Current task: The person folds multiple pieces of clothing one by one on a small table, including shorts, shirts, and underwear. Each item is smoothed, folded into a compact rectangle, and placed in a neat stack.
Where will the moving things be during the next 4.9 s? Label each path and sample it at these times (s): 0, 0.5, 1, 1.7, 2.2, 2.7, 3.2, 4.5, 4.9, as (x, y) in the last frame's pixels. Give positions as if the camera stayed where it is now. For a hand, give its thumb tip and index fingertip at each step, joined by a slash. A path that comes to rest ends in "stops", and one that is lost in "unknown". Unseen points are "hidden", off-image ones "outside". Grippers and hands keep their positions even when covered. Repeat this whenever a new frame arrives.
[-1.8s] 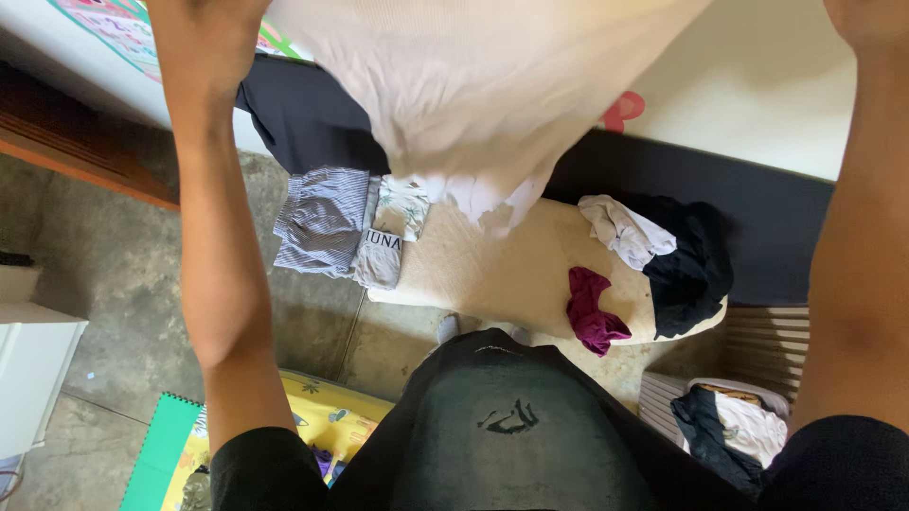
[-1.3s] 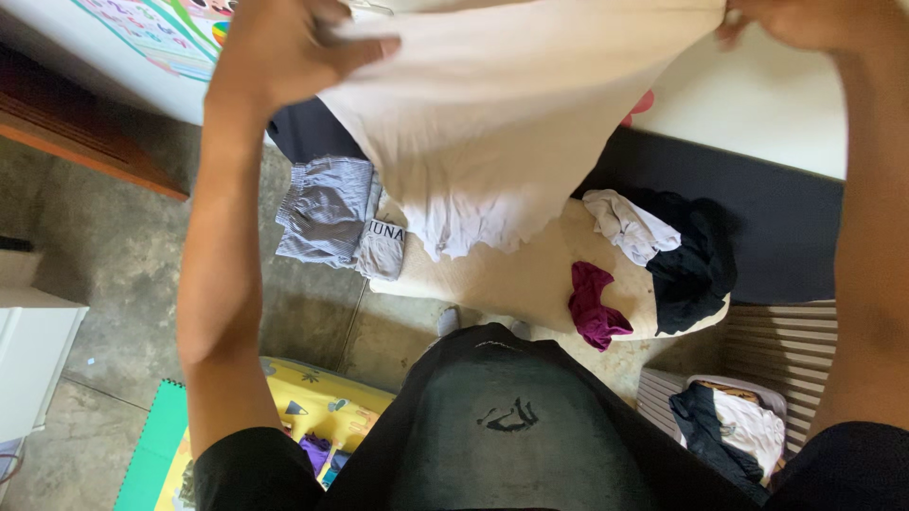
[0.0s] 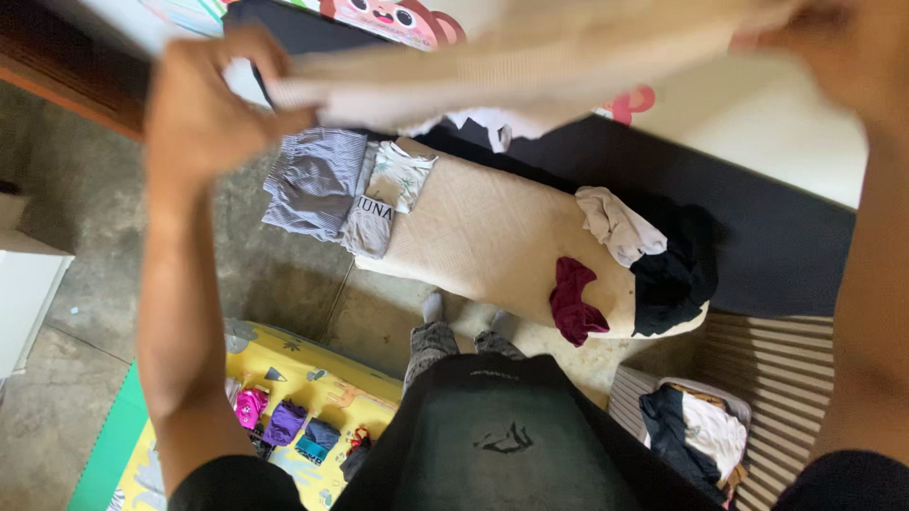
pale pink tank top: (504, 78) (473, 264) (466, 282) (476, 222) (474, 222) (472, 229) (489, 226) (513, 234) (505, 239)
left hand: (307, 113)/(281, 93) (380, 348)/(387, 334) (377, 370)/(381, 356) (402, 169)/(394, 174) (423, 241)/(420, 229) (423, 285)/(429, 267) (422, 262)/(428, 250) (442, 244)/(446, 240) (437, 266)/(441, 263)
right hand: (737, 55)/(751, 46) (602, 326)/(599, 305) (576, 361)/(579, 350) (556, 165)/(560, 164) (530, 232)/(533, 216) (515, 293)/(506, 274) (558, 279)/(559, 267) (581, 261)/(577, 255) (567, 280)/(561, 274)

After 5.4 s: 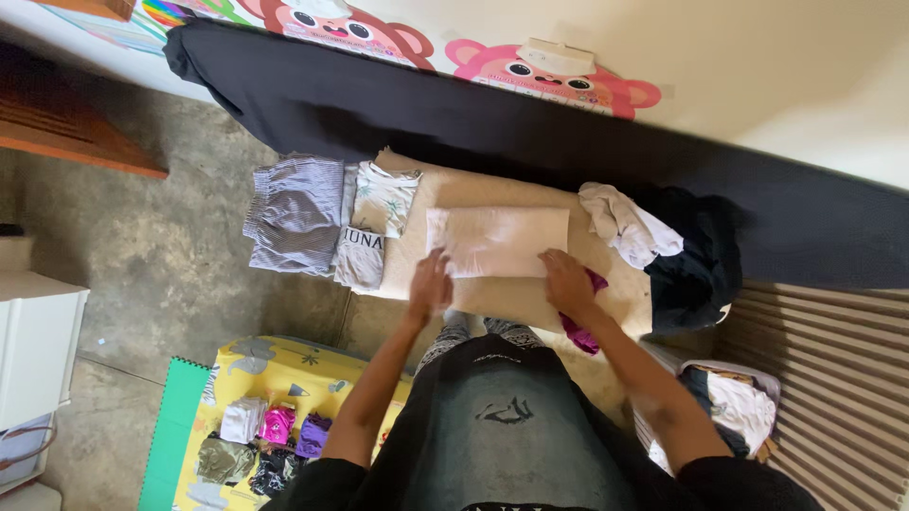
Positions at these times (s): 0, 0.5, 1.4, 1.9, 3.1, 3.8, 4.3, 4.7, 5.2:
pale pink tank top: (498, 241) (498, 245) (496, 234) (496, 213) (474, 244) (468, 235) (469, 250) (481, 247) (482, 226)
left hand: (448, 277)/(449, 259) (481, 245)/(471, 217) (452, 255)/(463, 268) (448, 214)/(448, 203) (445, 246)/(435, 244) (467, 260)/(456, 233) (466, 229)/(445, 199) (482, 236)/(470, 214) (460, 220)/(448, 208)
right hand: (548, 278)/(542, 257) (514, 248)/(523, 218) (452, 225)/(448, 199) (473, 181)/(474, 178) (496, 237)/(489, 232) (477, 268)/(478, 239) (492, 272)/(489, 280) (488, 259)/(490, 260) (511, 230)/(516, 218)

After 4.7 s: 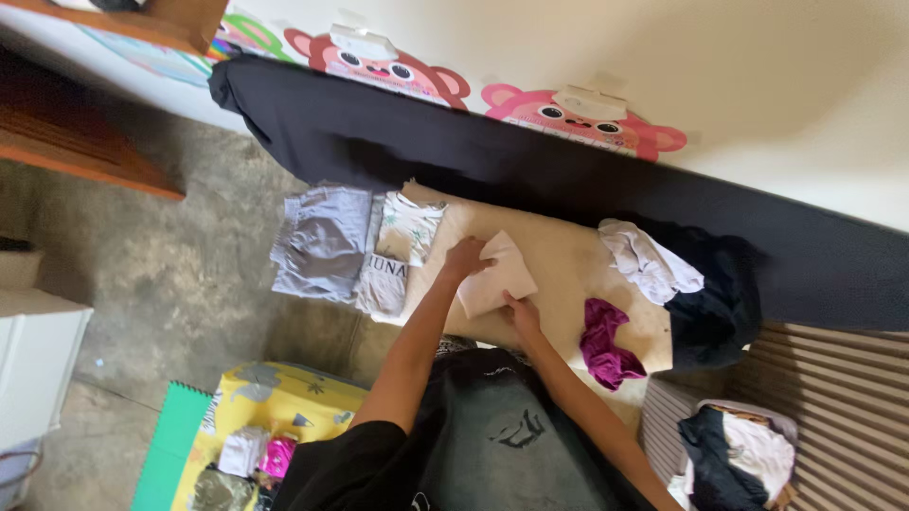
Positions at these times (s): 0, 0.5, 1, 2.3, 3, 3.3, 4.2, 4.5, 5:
pale pink tank top: (496, 274) (502, 253) (534, 256) (505, 251) stops
off-white camisole: (648, 261) (648, 261) (648, 261) (699, 264) (715, 304) (716, 282) (686, 167) (674, 175) (712, 178)
left hand: (498, 263)/(487, 241) (479, 247)/(466, 235) (536, 276)/(527, 241) (574, 298)/(570, 287) (634, 226)/(627, 214) (594, 175)/(574, 176) (501, 67)/(492, 51) (480, 66)/(471, 68) (511, 60)/(501, 55)
right hand: (504, 287)/(506, 288) (528, 259)/(532, 248) (582, 297)/(581, 287) (687, 277)/(688, 271) (714, 218)/(711, 213) (768, 220)/(767, 197) (882, 134)/(897, 123) (873, 133)/(883, 126) outside

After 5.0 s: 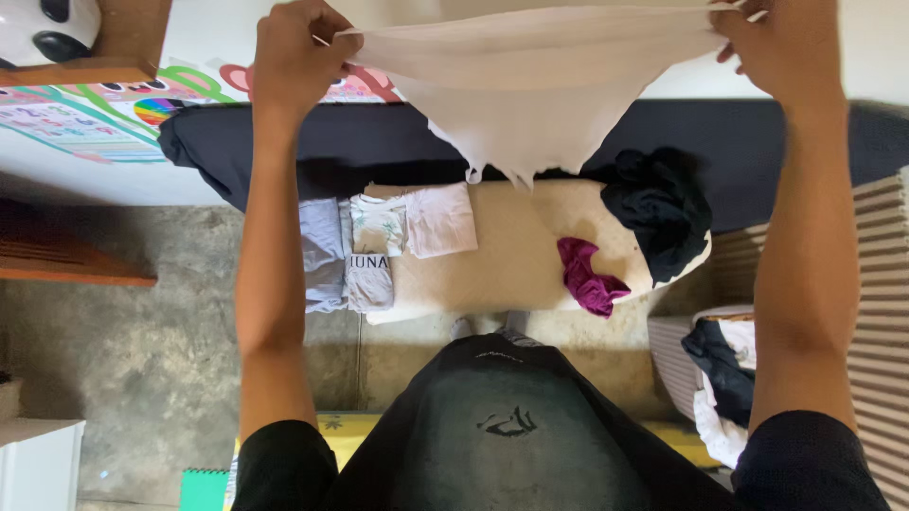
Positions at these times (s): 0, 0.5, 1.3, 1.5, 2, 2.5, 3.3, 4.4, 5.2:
off-white camisole: (528, 85) (539, 262) (523, 232) (515, 227) (512, 226) (514, 224) (560, 219) (538, 245) (540, 251)
left hand: (355, 34)/(348, 33) (429, 306)/(424, 295) (437, 195)/(435, 194) (431, 178)/(418, 179) (473, 271)/(450, 269) (465, 272)/(467, 261) (471, 203)/(467, 194) (472, 284)/(473, 277) (501, 250)/(492, 237)
right hand: (719, 13)/(723, 6) (688, 302)/(679, 282) (611, 189)/(606, 191) (607, 179)/(602, 176) (559, 284)/(557, 268) (567, 271)/(568, 267) (659, 186)/(657, 176) (607, 266)/(596, 257) (515, 272)/(521, 239)

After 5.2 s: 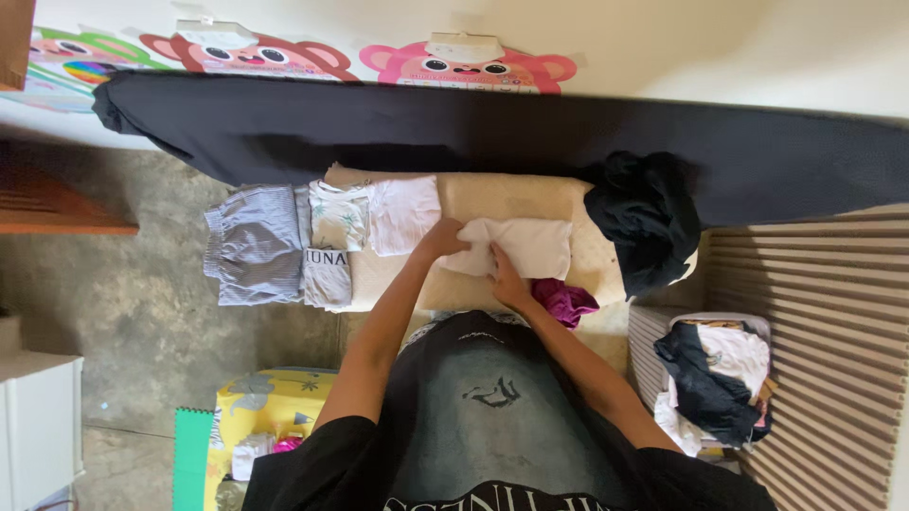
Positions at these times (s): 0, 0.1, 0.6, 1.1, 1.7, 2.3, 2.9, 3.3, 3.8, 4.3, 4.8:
pale pink tank top: (403, 214) (403, 214) (403, 214) (403, 214) (403, 214) (403, 214) (403, 214) (415, 236) (431, 251) (431, 255) (441, 259)
off-white camisole: (508, 248) (511, 247) (546, 235) (540, 235) (506, 230) (393, 216) (410, 220) (424, 206) (442, 224) (442, 227) (443, 233)
left hand: (469, 245)/(461, 229) (473, 239)/(463, 228) (536, 219)/(531, 218) (526, 233)/(511, 235) (484, 232)/(489, 224) (385, 244)/(380, 229) (378, 235)/(362, 223) (406, 227)/(394, 229) (425, 236)/(420, 231) (353, 269)/(350, 278) (353, 266)/(356, 276)
right hand: (481, 271)/(488, 236) (475, 277)/(485, 237) (520, 247)/(529, 232) (566, 241)/(566, 240) (536, 246)/(504, 253) (406, 216)/(407, 204) (435, 217)/(455, 205) (438, 218)/(464, 205) (452, 238)/(454, 228) (448, 239)/(446, 228) (454, 241)/(447, 241)

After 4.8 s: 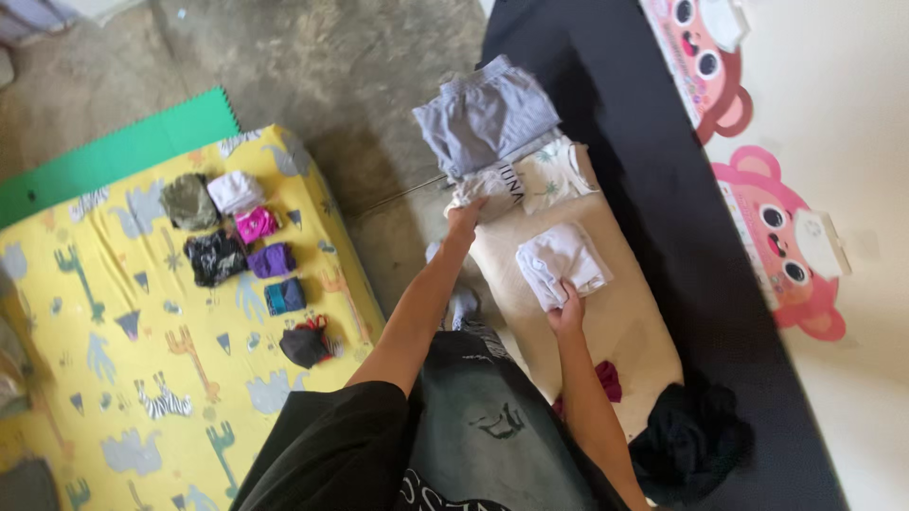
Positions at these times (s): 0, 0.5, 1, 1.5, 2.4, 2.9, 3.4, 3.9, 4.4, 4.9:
pale pink tank top: (554, 280) (450, 333) (312, 408) (303, 463) (292, 431) (275, 449) stops
off-white camisole: (562, 261) (461, 308) (313, 385) (293, 449) (276, 432) (257, 450) stops
gray underwear with lettered waistband: (487, 192) (342, 323) (197, 507) outside (246, 470) (227, 421) (218, 382) (204, 382) (325, 306) (325, 306)
left hand: (487, 195)/(474, 200) (364, 311)/(365, 318) (250, 477)/(242, 470) outside (289, 460)/(281, 461) (266, 407)/(260, 408) (252, 375)/(258, 379) (255, 401)/(261, 397) (292, 426)/(303, 426) (338, 405)/(341, 409)
right hand: (564, 276)/(559, 269) (466, 320)/(476, 297) (330, 390)/(330, 365) (301, 448)/(298, 430) (280, 430)/(284, 419) (262, 399)/(264, 392) (249, 371)/(236, 359) (243, 378)/(225, 372) (279, 357)/(273, 338) (402, 333)/(404, 329)

